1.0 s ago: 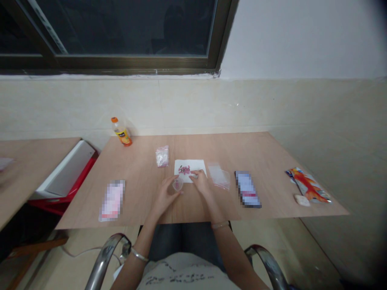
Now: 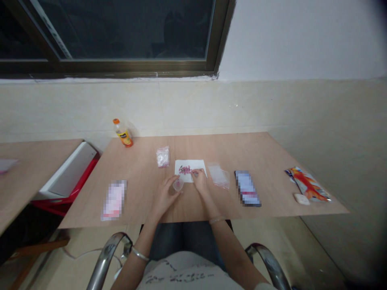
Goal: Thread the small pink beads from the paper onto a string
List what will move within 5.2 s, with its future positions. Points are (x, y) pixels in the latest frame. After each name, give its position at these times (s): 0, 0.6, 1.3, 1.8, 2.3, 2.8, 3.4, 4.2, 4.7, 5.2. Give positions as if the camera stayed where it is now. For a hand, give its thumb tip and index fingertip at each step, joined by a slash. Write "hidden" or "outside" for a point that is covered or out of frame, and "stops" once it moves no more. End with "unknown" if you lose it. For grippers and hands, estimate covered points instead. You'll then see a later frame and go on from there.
right hand: (192, 172)/(191, 172) (184, 176)/(184, 175) (191, 172)/(190, 171) (190, 174)/(190, 172) (192, 171)/(192, 172) (187, 175)/(186, 175) (193, 172)/(193, 171) (183, 179)/(182, 177) (183, 189)/(180, 185) (189, 182)/(188, 177)

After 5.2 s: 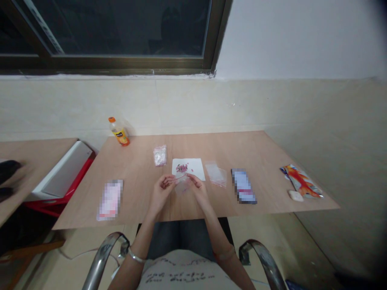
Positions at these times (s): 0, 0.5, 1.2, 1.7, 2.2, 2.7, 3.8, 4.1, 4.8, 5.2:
small clear zip bag: (181, 184) (182, 187) (179, 190) (176, 190) (162, 171) (160, 156) stops
small clear zip bag: hidden hidden hidden hidden hidden hidden (219, 175) (219, 178) (197, 190) (191, 189)
left hand: (177, 182)/(174, 178) (179, 182)/(178, 181) (179, 182)/(179, 182) (177, 184)/(176, 185) (161, 165)/(163, 164) (158, 155)/(155, 151) (170, 177)/(170, 170) (184, 183)/(185, 176) (197, 193)/(198, 185) (188, 188)/(191, 187)
right hand: (186, 180)/(185, 176) (188, 180)/(187, 181) (186, 182)/(185, 184) (180, 182)/(179, 186) (164, 173)/(166, 169) (164, 163)/(165, 162) (210, 182)/(210, 172) (219, 186)/(217, 183) (197, 185)/(200, 184) (193, 185)/(204, 191)

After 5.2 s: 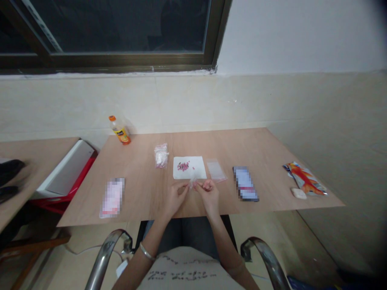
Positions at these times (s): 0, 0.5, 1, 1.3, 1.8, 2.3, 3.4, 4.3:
small clear zip bag: (192, 187) (191, 186) (189, 189) (188, 187) (181, 183) (172, 176) (175, 176) (177, 176)
left hand: (189, 187)/(192, 185) (187, 187)/(191, 186) (188, 187)/(191, 187) (188, 196)/(193, 177) (185, 187)/(184, 173) (178, 179)/(172, 168) (181, 180)/(175, 168) (181, 180)/(175, 168)
right hand: (194, 183)/(205, 189) (192, 184)/(200, 188) (190, 186)/(186, 185) (190, 191)/(186, 181) (189, 179)/(186, 178) (194, 169)/(194, 168) (190, 165)/(187, 162) (189, 167)/(189, 167)

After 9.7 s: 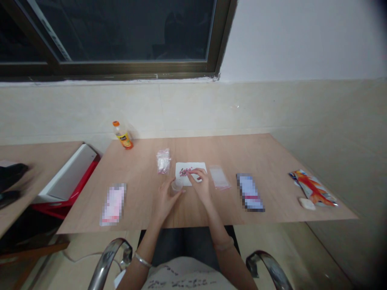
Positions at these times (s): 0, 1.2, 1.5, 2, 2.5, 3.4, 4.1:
right hand: (189, 174)/(189, 174) (186, 173)/(185, 174) (181, 176)/(180, 175) (193, 171)/(192, 171) (193, 172)/(191, 173) (185, 176)/(184, 175) (180, 187)/(178, 191)

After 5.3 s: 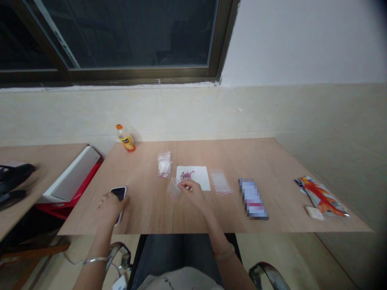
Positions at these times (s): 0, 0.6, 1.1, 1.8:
small clear zip bag: (174, 189) (173, 180) (179, 183) (184, 181)
left hand: (129, 194)/(113, 193) (168, 173)/(168, 173) (175, 176)/(175, 177) (181, 174)/(180, 176)
right hand: (180, 185)/(178, 188) (176, 178)/(177, 178) (185, 176)/(186, 175) (192, 175)/(192, 176)

